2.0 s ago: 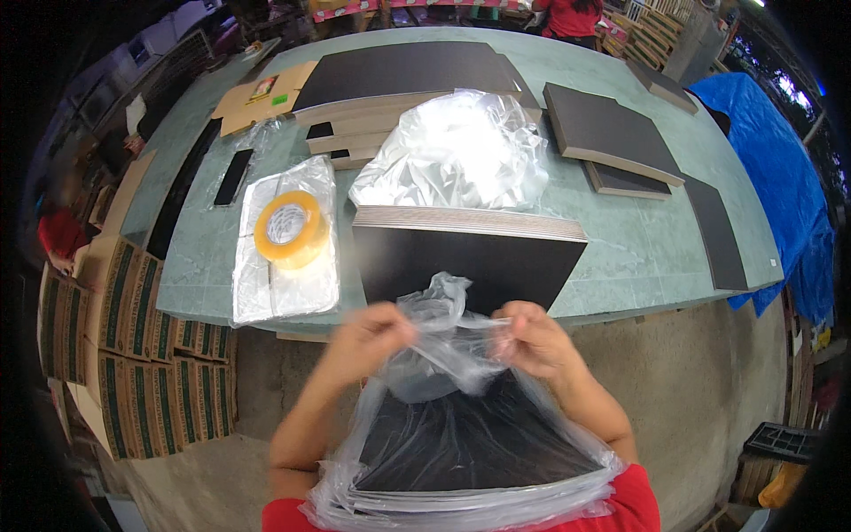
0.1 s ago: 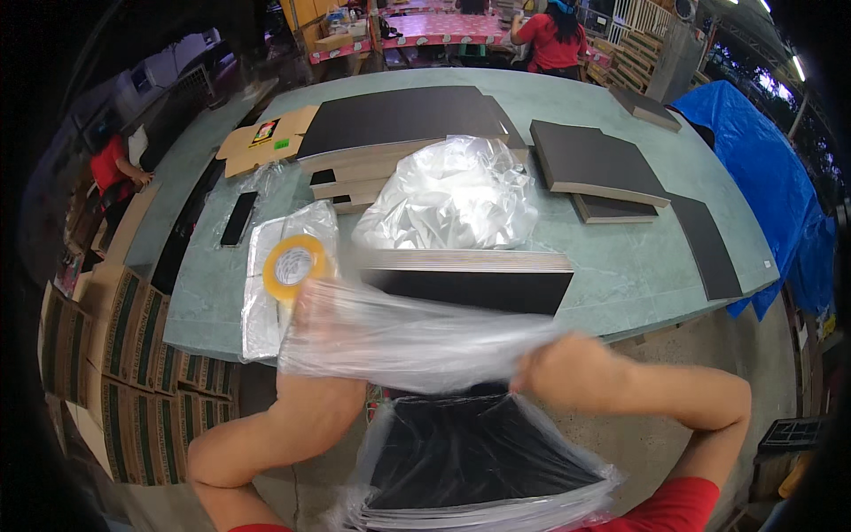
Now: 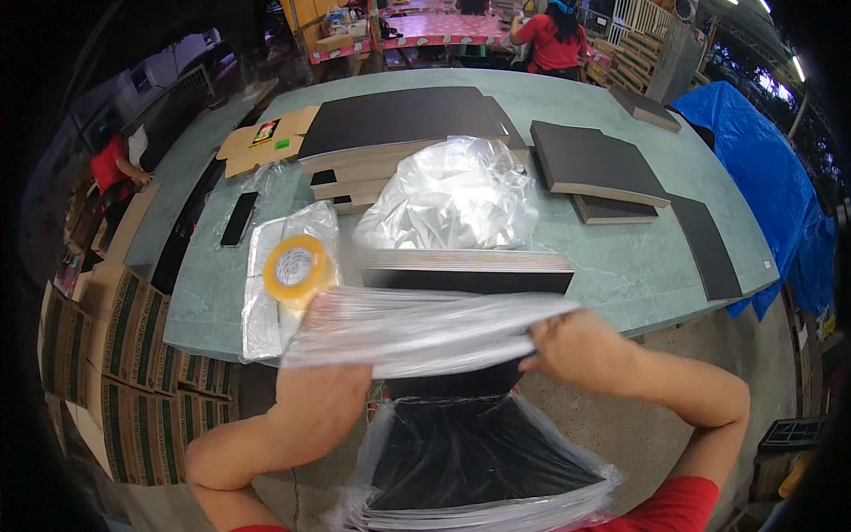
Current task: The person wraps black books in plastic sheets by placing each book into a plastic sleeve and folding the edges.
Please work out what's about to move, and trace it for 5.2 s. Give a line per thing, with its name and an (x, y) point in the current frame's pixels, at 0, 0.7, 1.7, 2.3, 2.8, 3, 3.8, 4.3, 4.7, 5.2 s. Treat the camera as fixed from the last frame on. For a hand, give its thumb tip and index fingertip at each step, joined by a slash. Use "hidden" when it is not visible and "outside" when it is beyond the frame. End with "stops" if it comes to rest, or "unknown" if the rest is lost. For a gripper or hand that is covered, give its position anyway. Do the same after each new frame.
roll of yellowish packing tape: (298, 269) (298, 269) (298, 269) (298, 269) (304, 270) (284, 270) (443, 412) (296, 326) (264, 255) (331, 290)
clear plastic sleeve: (425, 332) (437, 308) (471, 424) (443, 441) (466, 449) stops
black and white board: (465, 299) (465, 299) (475, 426) (447, 445) (466, 451) stops
left hand: (358, 375)/(368, 333) (318, 300)/(314, 266) (390, 401)/(388, 405) (432, 464)/(445, 450) (286, 277)/(275, 281) (269, 290)/(270, 287) (393, 446)/(388, 391) (254, 330)/(258, 312) (238, 266)/(246, 272) (269, 297)/(289, 267)
right hand: (535, 404)/(529, 392) (578, 317)/(564, 281) (518, 395)/(514, 395) (507, 465)/(482, 456) (475, 382)/(470, 372) (467, 353)/(462, 340) (476, 444)/(462, 401) (553, 337)/(541, 346) (427, 525)/(382, 482) (498, 320)/(494, 318)

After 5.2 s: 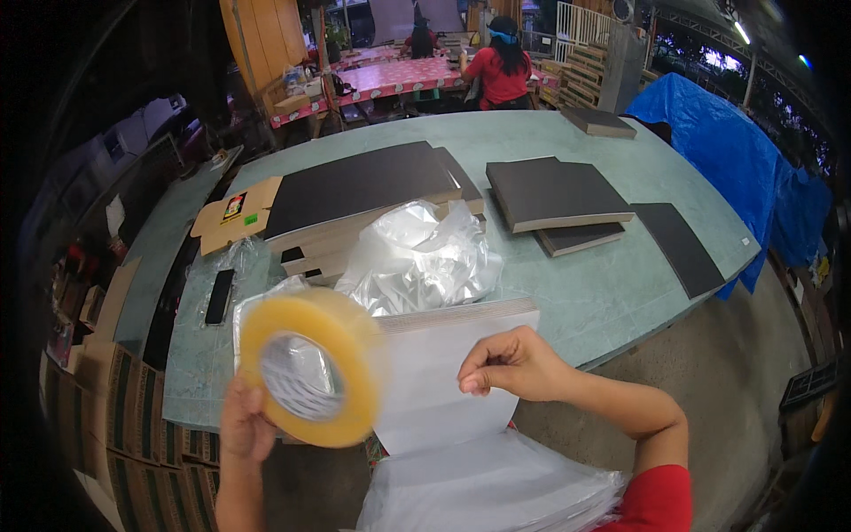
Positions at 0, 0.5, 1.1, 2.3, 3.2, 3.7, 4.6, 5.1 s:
roll of yellowish packing tape: (311, 368) (389, 380) (442, 416) (262, 344) stops
clear plastic sleeve: hidden hidden hidden hidden (334, 333) (391, 396) (390, 404) (389, 411)
left hand: (254, 384)/(268, 352) (335, 395)/(339, 367) (393, 453)/(378, 396) (235, 310)/(229, 286) (355, 455)/(349, 441) (325, 340)/(333, 349) (246, 341)/(259, 345) (263, 401)/(265, 403)
right hand: (467, 379)/(464, 377) (541, 345)/(543, 348) (489, 447)/(463, 389) outside/(389, 515) (480, 477)/(472, 462) (488, 380)/(457, 383) (456, 401)/(456, 408) (480, 395)/(479, 401)

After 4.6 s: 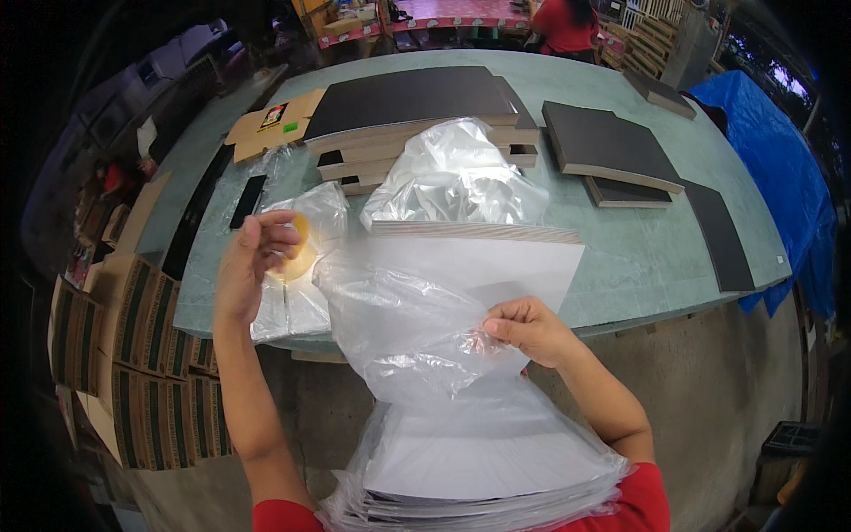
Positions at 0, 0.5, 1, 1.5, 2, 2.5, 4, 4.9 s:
clear plastic sleeve: (415, 319) (413, 324) (494, 335) (447, 435) (471, 325) (465, 264) (481, 441) (481, 441)
left hand: (271, 231)/(285, 237) (279, 299)/(280, 302) (458, 373)/(451, 354) (413, 456)/(431, 434) (379, 366)/(381, 357) (335, 263)/(355, 214) (367, 368)/(375, 366) (483, 168)/(495, 156)
right hand: (487, 327)/(484, 335) (514, 324)/(512, 331) (530, 325)/(519, 311) (519, 425)/(511, 410) (583, 344)/(569, 331) (588, 287)/(572, 230) (575, 348)/(562, 358) (515, 398)/(505, 398)

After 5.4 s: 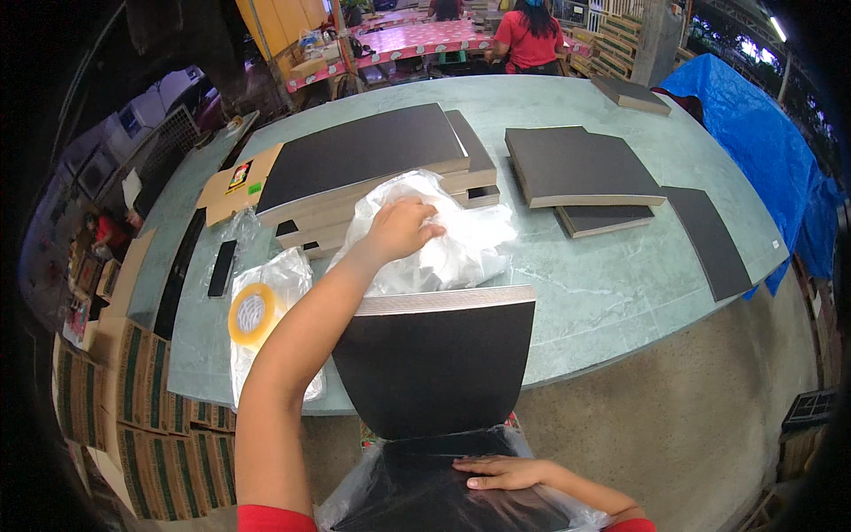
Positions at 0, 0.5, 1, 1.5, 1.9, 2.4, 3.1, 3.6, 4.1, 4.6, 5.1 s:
clear plastic sleeve: (412, 199) (350, 187) (431, 439) (394, 418) (410, 406) (432, 408) (430, 413) (389, 424) (397, 412) (403, 400) (377, 384)
left hand: (433, 219)/(428, 210) (334, 147)/(342, 156) (412, 434)/(417, 435) (307, 385)/(313, 358) (300, 389)/(301, 365) (451, 420)/(439, 410) (449, 436)/(445, 430) (362, 409)/(359, 408) (402, 420)/(402, 414) (412, 417)/(409, 419) (387, 437)/(384, 426)
right hand: (470, 485)/(455, 467) (462, 480)/(456, 459) (490, 400)/(452, 400) (467, 423)/(457, 428) (466, 415)/(453, 411) (468, 398)/(470, 404) (454, 426)/(460, 423) (471, 381)/(460, 395) (429, 415)/(437, 416) (429, 411)/(432, 408) (449, 441)/(450, 402)

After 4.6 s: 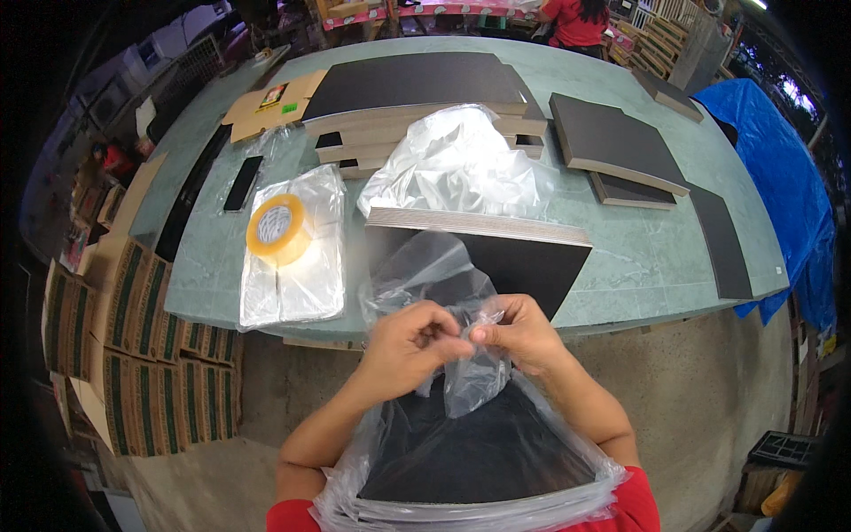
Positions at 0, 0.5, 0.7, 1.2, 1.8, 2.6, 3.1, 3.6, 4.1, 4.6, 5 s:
clear plastic sleeve: (445, 319) (430, 294) (468, 350) (466, 404) (506, 333) (454, 407) (457, 445) (463, 448) stops
clear plastic sleeve: hidden hidden hidden hidden hidden hidden hidden hidden (446, 130) (451, 356) (445, 315)
black and white board: (489, 277) (489, 277) (489, 277) (489, 277) (489, 277) (459, 416) (457, 447) (463, 451) stops
left hand: (459, 334)/(452, 338) (430, 353)/(427, 341) (459, 365)/(458, 353) (400, 405)/(411, 399) (369, 371)/(365, 360) (343, 403)/(357, 375) (360, 378)/(363, 370) (398, 393)/(408, 374) (420, 93)/(424, 91) (443, 335)/(437, 341) (406, 284)/(403, 283)
right hand: (476, 331)/(476, 330) (514, 351)/(514, 313) (504, 330)/(502, 305) (511, 444)/(487, 440) (614, 284)/(620, 267) (572, 393)/(550, 380) (566, 371)/(559, 372) (501, 389)/(497, 382) (485, 430)/(470, 409) (477, 376)/(465, 338) (503, 316)/(493, 307)

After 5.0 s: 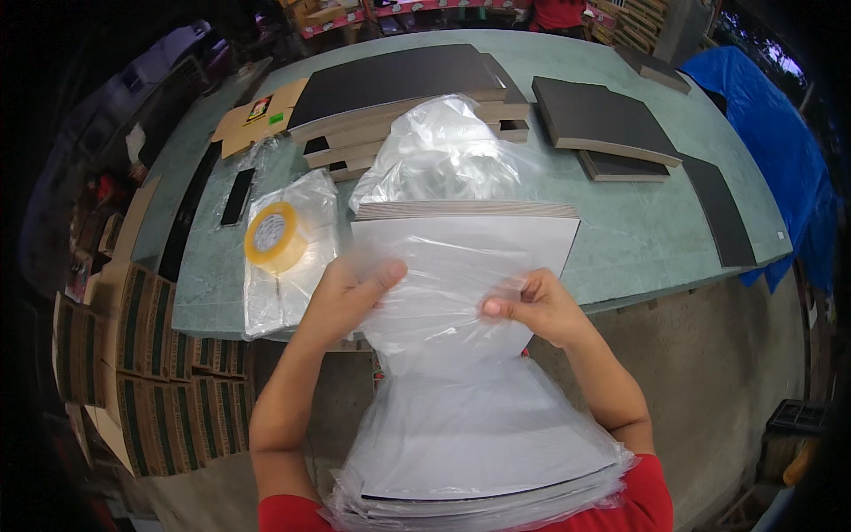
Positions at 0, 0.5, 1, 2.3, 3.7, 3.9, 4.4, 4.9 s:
clear plastic sleeve: (439, 303) (401, 286) (400, 316) (416, 315) (446, 379) (478, 327) (430, 265) (462, 381)
black and white board: (463, 273) (463, 273) (463, 273) (463, 273) (463, 273) (463, 273) (463, 273) (466, 390)
left hand: (397, 276)/(396, 276) (349, 248)/(350, 229) (269, 218)/(296, 231) (241, 280)/(238, 275) (380, 355)/(388, 336) (383, 380)/(385, 367) (303, 259)/(298, 229) (325, 389)/(341, 367)
right hand: (498, 299)/(487, 292) (579, 326)/(559, 282) (486, 319)/(487, 323) (531, 311)/(520, 315) (547, 431)/(558, 421) (571, 342)/(579, 341) (567, 277)/(557, 236) (600, 363)/(580, 342)

